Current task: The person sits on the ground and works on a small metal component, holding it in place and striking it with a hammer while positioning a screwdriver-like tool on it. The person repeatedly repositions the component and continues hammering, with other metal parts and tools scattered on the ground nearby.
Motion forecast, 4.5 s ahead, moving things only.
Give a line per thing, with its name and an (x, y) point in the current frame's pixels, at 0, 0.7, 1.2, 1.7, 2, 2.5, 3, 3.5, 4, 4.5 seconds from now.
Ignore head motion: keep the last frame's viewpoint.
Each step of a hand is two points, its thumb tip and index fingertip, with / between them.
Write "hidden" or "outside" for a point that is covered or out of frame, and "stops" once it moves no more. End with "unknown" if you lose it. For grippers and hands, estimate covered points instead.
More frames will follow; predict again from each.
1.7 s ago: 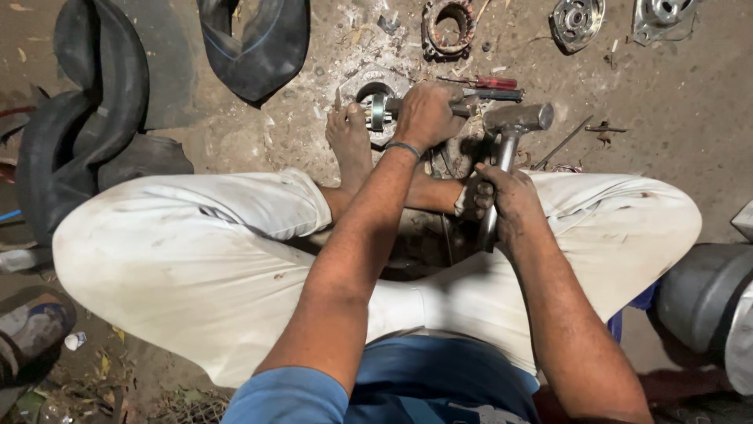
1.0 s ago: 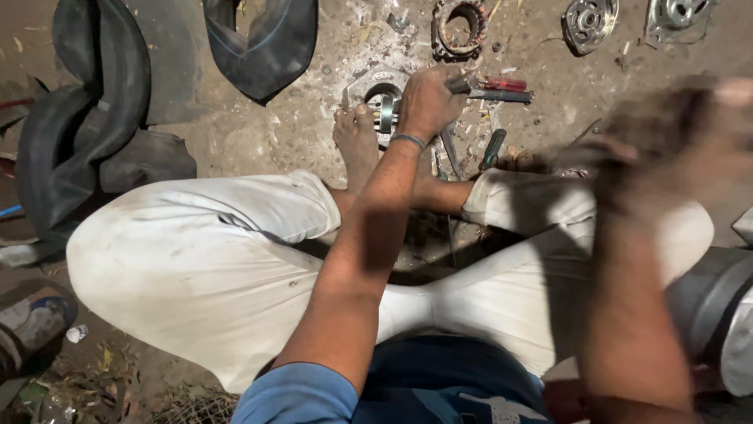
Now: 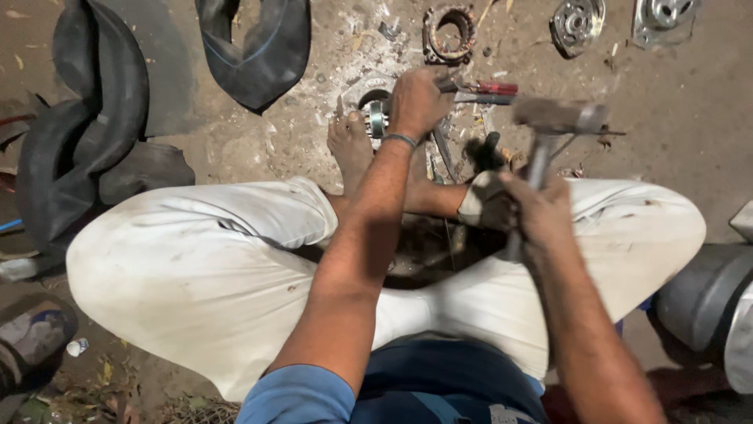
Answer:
metal-handled hammer: (542, 151) (524, 173) (524, 171) (527, 166) (530, 167) (533, 168) (519, 163) (516, 163) (506, 164) (502, 164)
steel chisel: (424, 94) (412, 81) (357, 111) (338, 137) (340, 147) (436, 122) (431, 110) (430, 99) (433, 95) (438, 98)
left hand: (449, 90)/(448, 79) (446, 67)/(438, 64) (379, 124)/(365, 99) (371, 133)/(369, 99) (369, 132)/(369, 95) (464, 126)/(471, 113) (472, 99)/(460, 99) (452, 90)/(451, 82) (462, 89)/(460, 72) (462, 94)/(460, 91)
right hand: (509, 177)/(515, 184) (496, 190)/(496, 196) (498, 179)/(501, 192) (498, 180)/(504, 190) (502, 180)/(507, 190) (506, 173)/(505, 190) (492, 179)/(497, 185) (492, 179)/(495, 185) (485, 185)/(487, 189) (483, 186)/(483, 190)

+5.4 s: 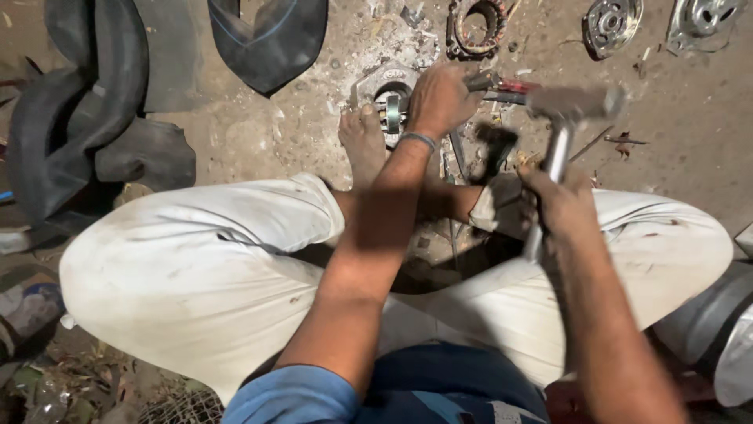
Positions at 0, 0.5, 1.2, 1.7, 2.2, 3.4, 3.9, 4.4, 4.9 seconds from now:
metal-handled hammer: (559, 146) (698, 139) (558, 172) (552, 168) (542, 168) (641, 123) (555, 183) (531, 167) (534, 168)
steel chisel: (453, 91) (443, 87) (459, 98) (450, 88) (453, 90) (435, 86) (455, 107) (353, 123) (358, 125)
left hand: (478, 89)/(481, 72) (473, 84)/(473, 67) (491, 96)/(499, 82) (479, 86)/(480, 70) (479, 92)/(483, 72) (468, 83)/(462, 63) (490, 109)/(490, 94) (392, 107)/(395, 97) (394, 119)/(398, 98)
right hand: (526, 171)/(531, 181) (726, 105)/(685, 120) (525, 187)/(528, 192) (518, 187)/(523, 195) (510, 189)/(515, 196) (631, 84)/(627, 102) (520, 195)/(525, 201) (507, 179)/(505, 189) (507, 177)/(510, 184)

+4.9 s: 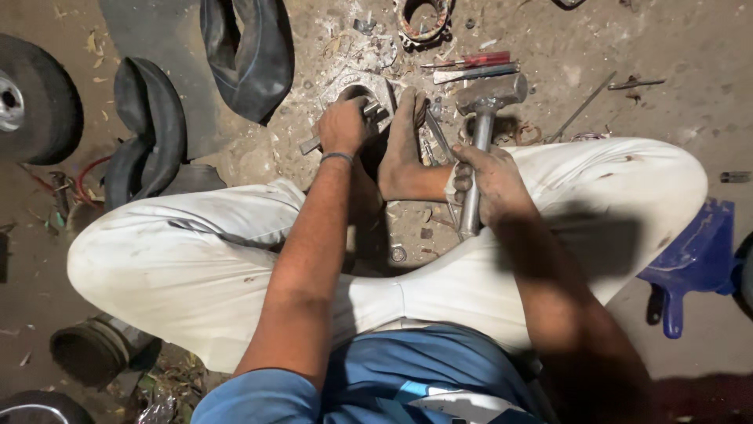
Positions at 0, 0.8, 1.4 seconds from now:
steel chisel: (334, 132) (344, 124) (345, 74)
left hand: (366, 119)/(366, 100) (376, 110)/(373, 103) (360, 75)/(353, 54)
right hand: (457, 147)/(464, 154) (466, 143)/(473, 151) (470, 139)/(477, 146)

